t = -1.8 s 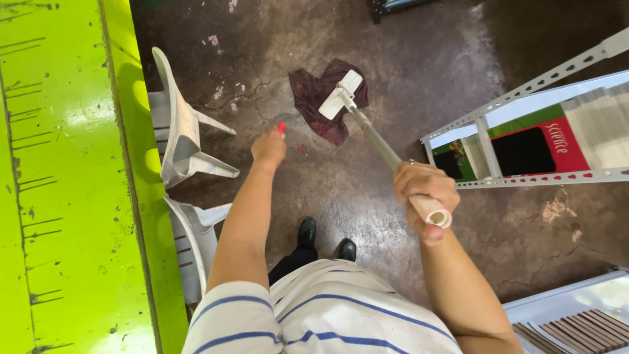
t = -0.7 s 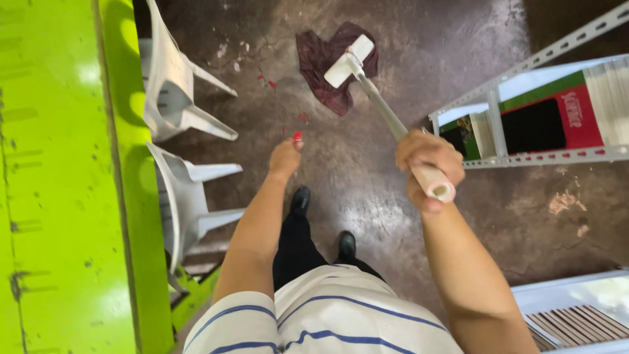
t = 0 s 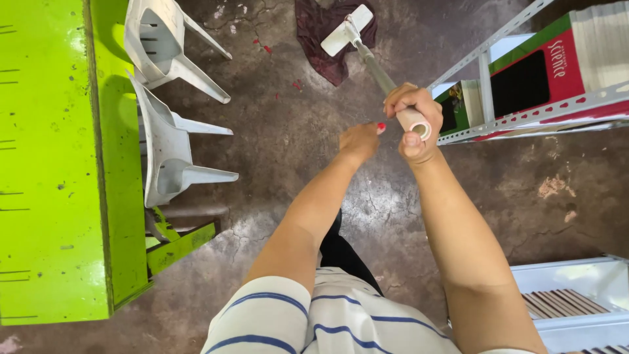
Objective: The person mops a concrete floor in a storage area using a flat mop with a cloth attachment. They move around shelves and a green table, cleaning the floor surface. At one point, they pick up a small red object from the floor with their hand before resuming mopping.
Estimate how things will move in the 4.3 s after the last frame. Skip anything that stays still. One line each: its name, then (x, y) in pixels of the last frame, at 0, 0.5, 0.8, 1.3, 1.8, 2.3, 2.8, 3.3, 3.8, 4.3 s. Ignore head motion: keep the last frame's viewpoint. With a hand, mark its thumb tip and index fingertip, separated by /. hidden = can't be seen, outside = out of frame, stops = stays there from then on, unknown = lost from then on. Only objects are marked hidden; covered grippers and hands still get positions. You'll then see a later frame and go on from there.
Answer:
white flat mop with long handle: (376, 71) (417, 35) outside outside outside outside outside outside (457, 17) (319, 94)
dark maroon cloth: (326, 37) (326, 37) (326, 37) (326, 37) (326, 37) (326, 37) (326, 37) (326, 37) (326, 37) (285, 60)
small red plastic packet: (380, 127) (418, 96) (417, 82) (425, 41) (433, 40) (441, 38) (446, 45) (445, 48) (430, 87) (252, 109)
left hand: (376, 138)/(375, 133) (409, 108)/(414, 106) (403, 94)/(402, 91) (420, 47)/(415, 53) (433, 25)/(420, 35) (435, 44)/(434, 39) (433, 47)/(436, 47) (441, 52)/(436, 52) (427, 96)/(428, 84) (249, 111)/(242, 105)
right hand: (404, 135)/(396, 112) (465, 82)/(444, 67) (520, 36)/(488, 26) outside outside outside outside outside (542, 66)/(496, 48) (318, 151)/(323, 134)

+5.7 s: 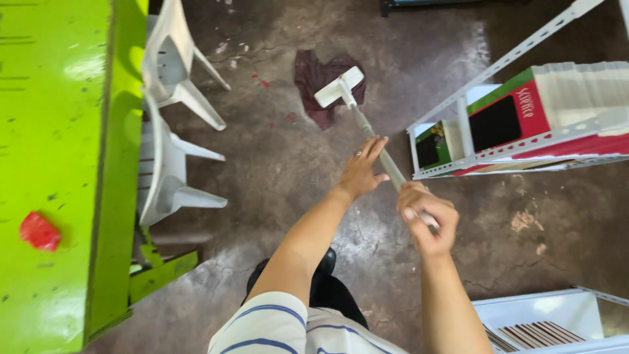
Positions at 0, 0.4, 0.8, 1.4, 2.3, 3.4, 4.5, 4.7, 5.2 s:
white flat mop with long handle: (372, 140) (391, 105) (327, 47) (227, 28) (451, 141) (376, 150) (317, 178) (333, 187) (461, 184)
dark maroon cloth: (324, 87) (335, 62) (280, 4) outside (427, 81) (332, 104) (285, 151) (292, 160) (406, 144)
left hand: (389, 180)/(387, 137) (413, 146)/(414, 144) (352, 91)/(354, 93) (265, 77)/(254, 67) (461, 184)/(449, 179) (393, 177)/(384, 177) (334, 188)/(327, 188) (356, 197)/(344, 195) (475, 207)/(473, 203)
right hand: (404, 210)/(405, 221) (538, 206)/(509, 210) (428, 97)/(412, 103) (279, 59)/(277, 78) (531, 257)/(513, 256) (494, 270)/(475, 280) (445, 281)/(431, 278) (464, 298)/(449, 300) (625, 334)/(603, 338)

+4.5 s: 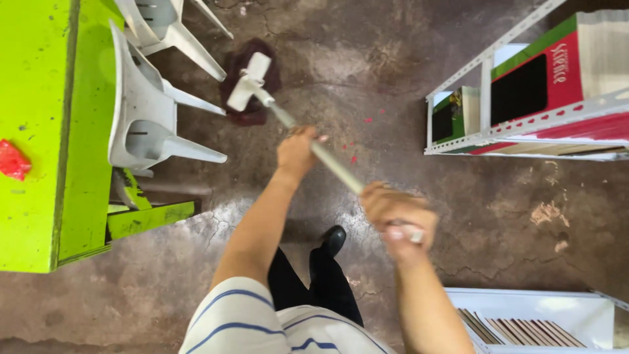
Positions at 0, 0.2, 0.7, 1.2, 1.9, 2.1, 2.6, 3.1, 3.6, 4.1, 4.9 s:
white flat mop with long handle: (286, 119) (300, 129) (454, 142) (323, 114) outside outside outside (450, 36) (358, 137) (418, 227) (221, 238)
dark maroon cloth: (250, 84) (253, 93) (396, 90) (286, 69) outside outside outside outside (337, 75) (381, 167) (186, 193)
left hand: (320, 140)/(312, 139) (340, 152)/(329, 149) (475, 176)/(474, 172) (354, 150)/(346, 148) (305, 30)/(297, 18) (358, 37)/(358, 36) (467, 64)/(459, 71) (444, 114)/(438, 112) (375, 175)/(372, 172) (428, 250)/(428, 252) (270, 248)/(272, 239)
right hand: (387, 236)/(379, 234) (402, 256)/(391, 259) (601, 326)/(573, 327) (400, 246)/(396, 261) (307, 4)/(302, 27) outside/(365, 29) (454, 60)/(439, 68) (451, 93)/(429, 114) (434, 349)/(412, 337) outside outside

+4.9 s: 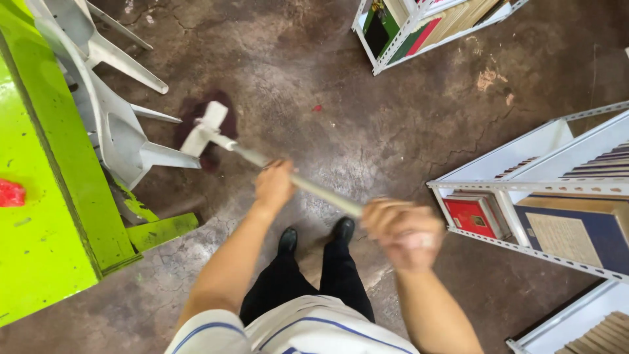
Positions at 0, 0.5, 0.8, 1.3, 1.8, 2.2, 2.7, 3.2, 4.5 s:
white flat mop with long handle: (255, 158) (376, 107) (418, 80) (431, 152) (360, 261) (452, 249) (571, 228) (430, 242) (256, 269)
dark maroon cloth: (206, 126) (315, 82) (368, 35) (392, 105) (319, 235) (395, 238) (551, 194) (397, 217) (215, 271)
left hand: (295, 178)/(293, 171) (388, 128)/(387, 128) (416, 111)/(422, 109) (442, 168)/(435, 168) (371, 245)/(369, 247) (452, 239)/(451, 240) (554, 237)/(555, 236) (429, 230)/(434, 227) (278, 229)/(273, 240)
right hand: (402, 237)/(389, 243) (553, 183)/(535, 194) (556, 162)/(538, 168) (585, 287)/(567, 288) outside outside outside outside outside

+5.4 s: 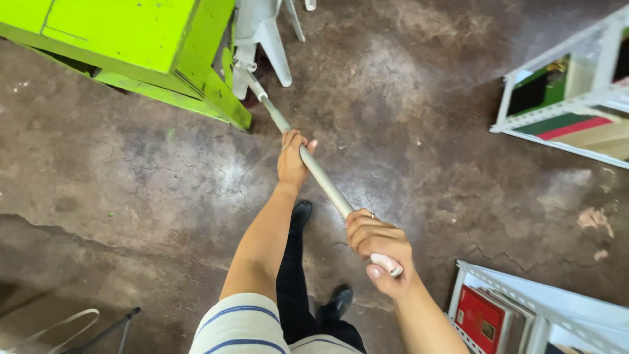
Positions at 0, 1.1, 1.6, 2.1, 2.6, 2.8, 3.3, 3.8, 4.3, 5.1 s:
white flat mop with long handle: (280, 122) (333, 168) (343, 207) outside outside outside (438, 329) (599, 238) outside outside
dark maroon cloth: (250, 75) (296, 141) (292, 182) (501, 289) (533, 348) outside (453, 288) (627, 194) outside outside
left hand: (316, 144)/(305, 148) (360, 171)/(347, 168) (379, 188)/(371, 188) (544, 343)/(523, 336) outside (401, 326)/(397, 334) (413, 317)/(408, 304) (538, 253)/(535, 246) (572, 248)/(567, 243) (560, 182)/(572, 178)
right hand: (366, 271)/(366, 266) (482, 339)/(438, 300) outside outside outside outside outside outside outside outside

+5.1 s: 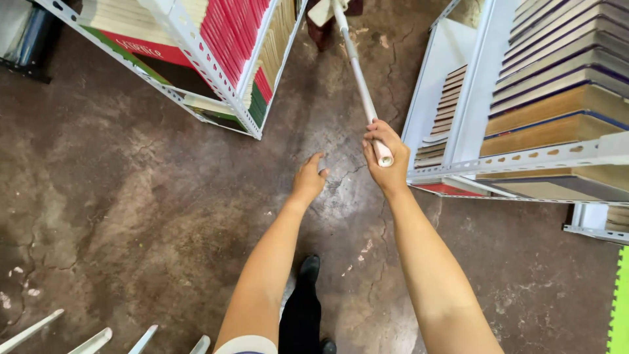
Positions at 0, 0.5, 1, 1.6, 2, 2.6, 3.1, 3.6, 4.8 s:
white flat mop with long handle: (356, 69) (379, 223) outside (474, 96) (468, 71) (501, 322) outside (524, 233) outside
dark maroon cloth: (326, 20) (340, 160) outside (456, 32) outside (434, 272) outside (485, 217) outside
left hand: (327, 172)/(323, 155) (412, 253)/(398, 242) outside (463, 142)/(460, 137) (449, 132)/(463, 114) (525, 309)/(513, 315) (568, 345)/(552, 353) (516, 205)/(503, 211) outside
right hand: (362, 140)/(364, 136) outside outside (541, 184)/(509, 185) (533, 152)/(503, 159) outside outside outside outside

